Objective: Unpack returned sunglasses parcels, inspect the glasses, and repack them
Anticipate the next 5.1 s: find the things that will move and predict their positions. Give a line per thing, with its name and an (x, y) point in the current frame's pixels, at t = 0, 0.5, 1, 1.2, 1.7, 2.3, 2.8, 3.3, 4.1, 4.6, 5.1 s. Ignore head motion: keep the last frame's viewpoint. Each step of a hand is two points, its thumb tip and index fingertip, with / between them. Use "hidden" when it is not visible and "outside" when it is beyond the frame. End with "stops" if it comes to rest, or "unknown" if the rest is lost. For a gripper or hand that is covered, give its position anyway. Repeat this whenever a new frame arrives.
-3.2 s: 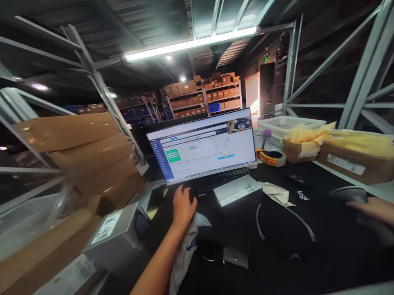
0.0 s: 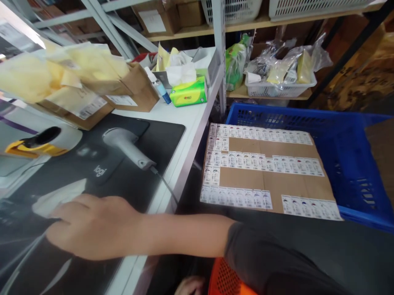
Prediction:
right hand: (72, 224)/(68, 237) (90, 213)/(86, 220) (99, 219)/(94, 223) (99, 215)/(92, 218) (96, 214)/(86, 219) (225, 241)/(215, 243) (248, 252)/(241, 250) (243, 250)/(242, 249) (260, 245)/(253, 250) unknown

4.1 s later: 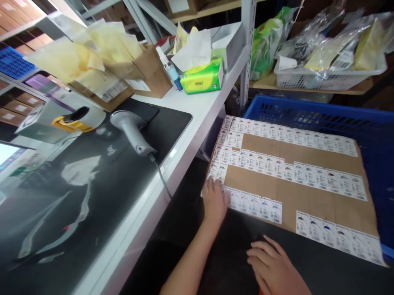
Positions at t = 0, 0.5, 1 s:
left hand: (224, 191)/(217, 180) (211, 181)/(205, 177) (208, 176)/(207, 176)

